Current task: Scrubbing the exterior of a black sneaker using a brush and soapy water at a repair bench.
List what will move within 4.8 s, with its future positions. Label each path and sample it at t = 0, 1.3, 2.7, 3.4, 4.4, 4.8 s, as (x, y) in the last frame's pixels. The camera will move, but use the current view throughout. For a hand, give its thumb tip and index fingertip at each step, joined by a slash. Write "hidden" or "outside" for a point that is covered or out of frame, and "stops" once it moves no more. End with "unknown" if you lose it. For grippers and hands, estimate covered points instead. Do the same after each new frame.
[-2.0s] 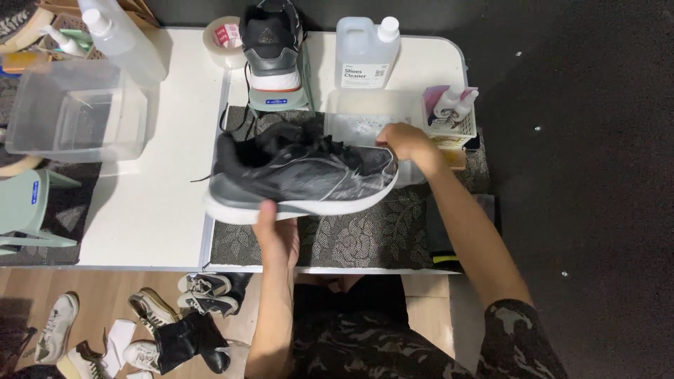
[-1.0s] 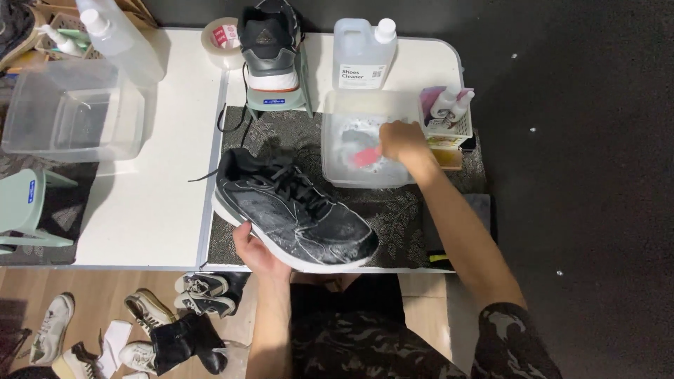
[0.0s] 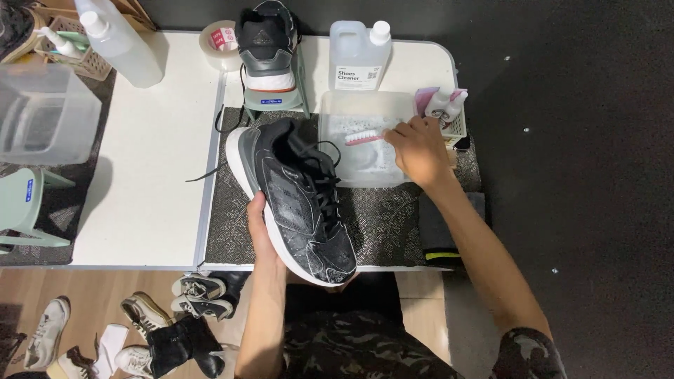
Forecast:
black sneaker with white sole: (295, 202) (326, 113) (338, 125) (335, 128) (338, 143) (335, 155)
pink scrub brush: (363, 137) (350, 134) (346, 143) (382, 103) (362, 117) (376, 106)
left hand: (260, 191)/(282, 184) (314, 72)/(330, 94) (340, 95)/(332, 99) (342, 108)/(326, 95) (336, 136)/(310, 109) (328, 145)/(307, 118)
right hand: (401, 135)/(390, 140) (374, 135)/(371, 138) (385, 129)/(381, 134) (406, 122)/(395, 128) (364, 160)/(356, 173) (384, 145)/(378, 161)

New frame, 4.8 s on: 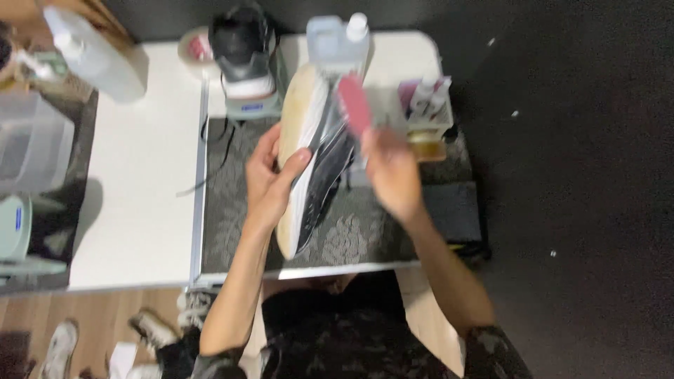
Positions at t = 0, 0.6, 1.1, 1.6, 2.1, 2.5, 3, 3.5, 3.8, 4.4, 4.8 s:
black sneaker with white sole: (317, 158) (311, 177) (310, 183) (312, 185) (313, 176) (267, 154) (288, 192) (269, 197) (274, 192) (252, 190) (247, 191)
pink scrub brush: (354, 105) (335, 143) (341, 145) (336, 158) (324, 156) (378, 161) (397, 153) (388, 161) (316, 210) (335, 182) (304, 208)
left hand: (307, 150)/(286, 124) (297, 164)/(289, 139) (299, 166)/(291, 143) (300, 164)/(296, 148) (289, 165)/(291, 151) (256, 183)/(206, 160) (249, 227)/(220, 217) (216, 231)/(219, 204) (222, 230)/(220, 199) (197, 225)/(198, 195) (178, 209)/(200, 182)
right hand: (366, 144)/(362, 160) (360, 146)/(371, 176) (361, 144)/(379, 175) (355, 154)/(375, 174) (342, 175)/(364, 192) (393, 184)/(384, 198) (396, 179)/(385, 191) (393, 187)/(382, 199) (348, 218)/(349, 232) (361, 190)/(365, 209) (327, 214)/(340, 236)

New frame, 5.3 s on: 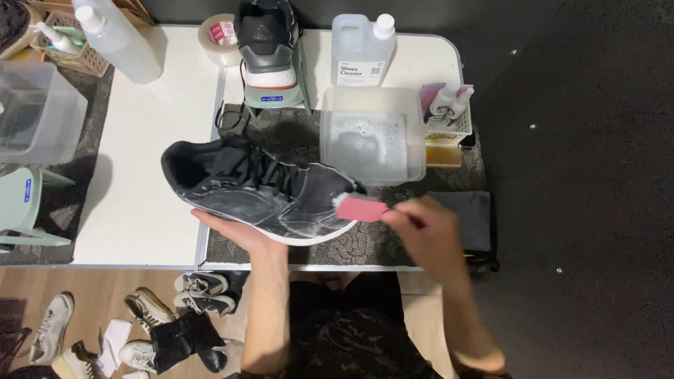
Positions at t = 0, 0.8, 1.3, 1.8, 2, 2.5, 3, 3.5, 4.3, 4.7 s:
black sneaker with white sole: (260, 194) (261, 198) (248, 198) (255, 220) (247, 219) (289, 219) (304, 261) (344, 227) stops
pink scrub brush: (362, 210) (324, 233) (367, 141) (348, 142) (358, 132) (365, 145) (351, 149) (359, 134) (375, 150) (383, 152)
left hand: (198, 201)/(220, 163) (192, 197)/(214, 168) (187, 189)/(212, 166) (189, 212)/(214, 188) (184, 226)/(202, 201) (257, 225)/(263, 217) (298, 249)/(301, 210) (359, 215)/(354, 203) (314, 224)/(303, 201) (314, 230)/(302, 211)
right hand: (377, 214)/(386, 219) (346, 209)/(351, 215) (389, 127)/(388, 134) (373, 136)/(371, 135) (388, 143)/(384, 137) (403, 143)/(391, 147) (370, 144)/(373, 144) (394, 150)/(386, 139) (403, 157)/(385, 146) (403, 166)/(402, 162)

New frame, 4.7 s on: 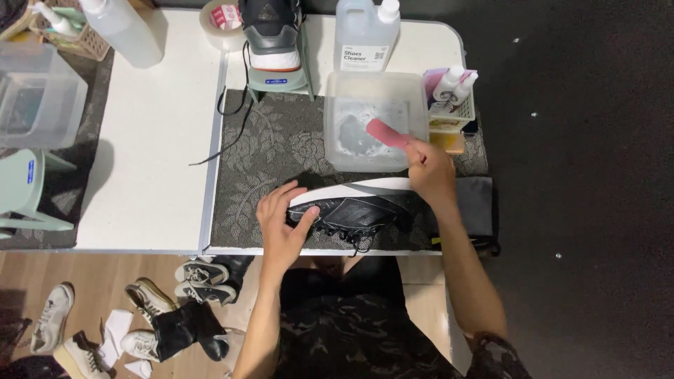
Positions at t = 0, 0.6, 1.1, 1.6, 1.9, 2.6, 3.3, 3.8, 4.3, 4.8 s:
pink scrub brush: (388, 134) (393, 135) (337, 189) (310, 191) (333, 188) (315, 197) (388, 185) (371, 192) (343, 201) (356, 202)
left hand: (319, 210)/(307, 191) (319, 205)/(307, 188) (320, 201)/(311, 183) (318, 201)/(312, 180) (320, 209)/(313, 185) (317, 210)/(310, 192) (319, 207)/(312, 186) (334, 207)/(334, 179) (344, 215)/(331, 195) (337, 214)/(323, 197)
right hand: (407, 148)/(406, 145) (403, 140)/(401, 128) (359, 200)/(354, 197) (348, 189)/(341, 191) (357, 187)/(352, 190) (347, 191)/(332, 190) (401, 196)/(400, 199) (385, 225)/(380, 209) (349, 237)/(348, 200) (374, 219)/(371, 199)

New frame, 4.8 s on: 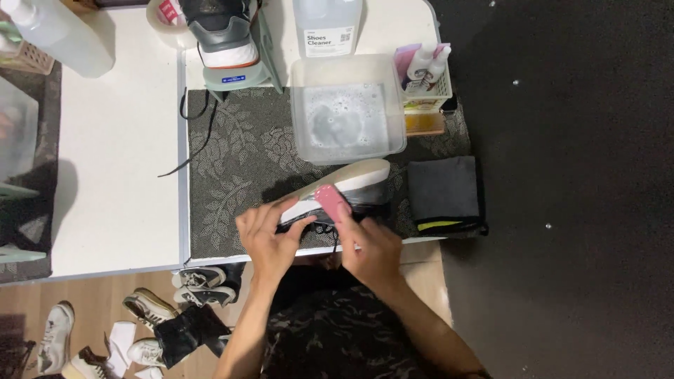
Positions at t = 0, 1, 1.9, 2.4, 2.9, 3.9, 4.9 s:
black sneaker with white sole: (329, 200) (308, 183) (308, 184) (305, 180) (305, 183) (306, 184) (318, 217)
pink scrub brush: (333, 203) (338, 141) (311, 175) (325, 160) (323, 162) (302, 185) (340, 204)
left hand: (316, 216)/(298, 201) (291, 208)/(261, 204) (291, 206)/(262, 202) (291, 209)/(263, 205) (292, 208)/(261, 204) (292, 208)/(264, 201) (309, 220)/(292, 200)
right hand: (354, 218)/(349, 199) (338, 187)/(336, 176) (332, 199)/(327, 186) (357, 138)/(361, 134) (349, 126)/(351, 122) (351, 151)/(352, 140) (359, 189)/(379, 184)

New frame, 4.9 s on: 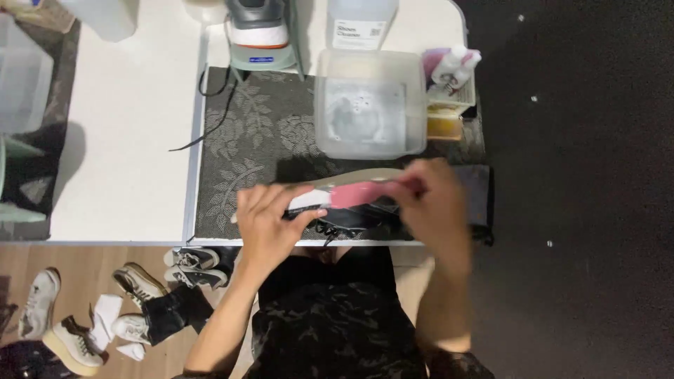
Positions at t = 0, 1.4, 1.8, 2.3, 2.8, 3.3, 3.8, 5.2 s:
pink scrub brush: (356, 194) (344, 178) (345, 174) (308, 185) (330, 178) (306, 175) (263, 189) (330, 176)
left hand: (322, 207)/(307, 185) (306, 201)/(297, 176) (308, 199)/(297, 175) (304, 199)/(294, 173) (290, 208)/(271, 177) stops
right hand: (377, 180)/(397, 177) (380, 181)/(382, 180) (381, 175)/(384, 179) (345, 172)/(347, 179) (347, 168)/(351, 176) (318, 163)/(349, 164) (285, 178)/(287, 176) (319, 178)/(341, 176)

